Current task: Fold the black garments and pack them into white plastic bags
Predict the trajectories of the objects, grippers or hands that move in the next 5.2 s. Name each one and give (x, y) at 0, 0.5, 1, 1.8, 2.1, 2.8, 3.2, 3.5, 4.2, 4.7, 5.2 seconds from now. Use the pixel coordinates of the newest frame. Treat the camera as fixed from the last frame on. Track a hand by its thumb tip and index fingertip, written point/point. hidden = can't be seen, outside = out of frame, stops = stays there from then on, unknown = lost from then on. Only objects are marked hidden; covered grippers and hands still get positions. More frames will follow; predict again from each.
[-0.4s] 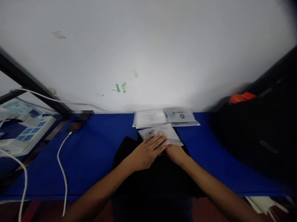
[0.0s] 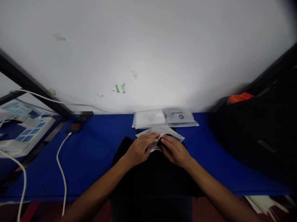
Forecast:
black socks: (164, 140) (172, 138) hidden hidden hidden hidden hidden hidden hidden hidden hidden
black socks: hidden hidden hidden hidden hidden (157, 176) (154, 178) (153, 177) (154, 139) (148, 147) (148, 149)
white plastic bag with logo: (160, 136) (164, 136) (161, 135) (182, 112) stops
left hand: (152, 146)/(160, 141) (158, 151)/(164, 152) (149, 142)/(152, 142) (162, 155)/(163, 147) (161, 165)/(163, 146) (128, 188)/(132, 181) (123, 185)/(125, 186) (120, 176)/(122, 178) (138, 137)/(139, 136) (128, 140)/(128, 134) (126, 159)/(123, 158)
right hand: (164, 147)/(160, 140) (161, 154)/(159, 153) (180, 133)/(178, 127) (189, 123)/(181, 113) (189, 124)/(181, 115) (186, 184)/(182, 183) (187, 195)/(182, 182) (190, 182)/(187, 179) (177, 134)/(175, 134) (175, 141)/(178, 146) (174, 140)/(177, 144)

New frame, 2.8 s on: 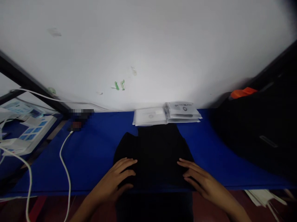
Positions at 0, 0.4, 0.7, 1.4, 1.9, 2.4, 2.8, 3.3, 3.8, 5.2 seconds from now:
black socks: (158, 171) (155, 174) (154, 173) (155, 136) (148, 144) (149, 145) (144, 144) (155, 142) (158, 142) (173, 145)
left hand: (130, 183)/(134, 176) (125, 181)/(127, 182) (122, 172)/(124, 174) (138, 134)/(140, 133) (129, 137)/(128, 132) (127, 156)/(125, 155) (116, 139)/(111, 139) (138, 145)/(136, 139) (145, 147)/(142, 145) (142, 127)/(145, 122)
right hand: (187, 180)/(183, 178) (188, 189)/(182, 177) (191, 178)/(187, 175) (178, 131)/(176, 131) (176, 138)/(179, 142) (175, 137)/(178, 141) (176, 133)/(178, 138) (175, 135)/(177, 139) (176, 134)/(177, 139) (169, 149)/(160, 138)

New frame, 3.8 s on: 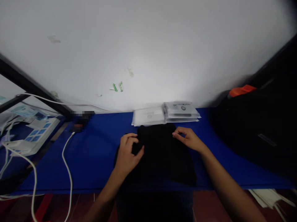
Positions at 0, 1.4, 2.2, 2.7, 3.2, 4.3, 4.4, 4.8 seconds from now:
black socks: (155, 141) (169, 145) (163, 141) hidden hidden (171, 133) (172, 134) hidden
white plastic bag with logo: (148, 115) (144, 119) (152, 128) (156, 136) (162, 136) (166, 134) (166, 134) (160, 133)
left hand: (142, 146)/(139, 144) (140, 127)/(142, 123) (146, 146)/(159, 133) (156, 158)/(171, 143) (152, 147)/(168, 145) (155, 147)/(161, 148) (155, 147)/(161, 149) (150, 141)/(154, 143)
right hand: (173, 133)/(175, 138) (166, 149)/(157, 137) (169, 140)/(161, 130) (160, 147)/(153, 142) (163, 147)/(162, 145) (161, 149)/(156, 148) (162, 148)/(158, 148) (173, 136)/(168, 135)

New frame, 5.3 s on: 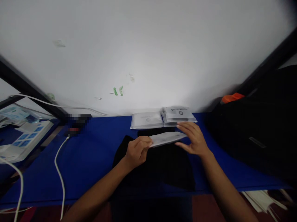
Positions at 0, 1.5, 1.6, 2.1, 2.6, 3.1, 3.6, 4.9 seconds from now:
black socks: hidden (153, 172) (153, 174) (153, 141) (155, 143) (154, 158) (148, 157) (150, 150)
white plastic bag with logo: (166, 139) (180, 111) stops
left hand: (149, 145)/(153, 145) (127, 182)/(129, 181) (125, 182)/(128, 184) (137, 137)/(136, 133) (140, 142)/(144, 140) (137, 166)/(141, 165) (120, 164)/(123, 168) (132, 154)/(127, 152)
right hand: (175, 141)/(175, 127) (182, 182)/(177, 176) (183, 182)/(180, 181) (173, 133)/(170, 128) (170, 137)/(166, 127) (177, 157)/(182, 158) (177, 150)/(173, 148) (175, 145)/(174, 141)

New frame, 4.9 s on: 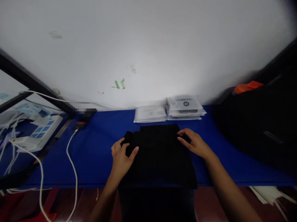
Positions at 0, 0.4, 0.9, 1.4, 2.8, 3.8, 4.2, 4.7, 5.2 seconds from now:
black socks: (153, 143) (165, 144) (169, 144) (173, 147) hidden hidden hidden hidden hidden
white plastic bag with logo: (151, 113) (151, 113) (151, 113) (150, 113) (154, 139) (147, 142) (147, 145) (164, 120) (185, 100)
left hand: (136, 147)/(130, 144) (158, 152)/(160, 147) (162, 148)/(164, 144) (148, 122)/(149, 121) (154, 160)/(166, 143) (137, 153)/(140, 156) (136, 157)/(139, 159) (135, 166)/(135, 156) (141, 181)/(141, 155)
right hand: (179, 138)/(178, 134) (179, 138)/(178, 135) (176, 150)/(170, 134) (177, 152)/(172, 149) (158, 145)/(151, 138) (167, 143)/(164, 142) (175, 141)/(170, 137) (182, 120)/(172, 112) (193, 114)/(190, 100)

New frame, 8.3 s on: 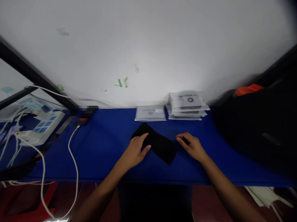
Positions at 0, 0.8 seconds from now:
black socks: (155, 142) (154, 149)
left hand: (150, 145)/(149, 134) (150, 164)/(154, 157)
right hand: (178, 139)/(176, 138) (174, 149)/(171, 143)

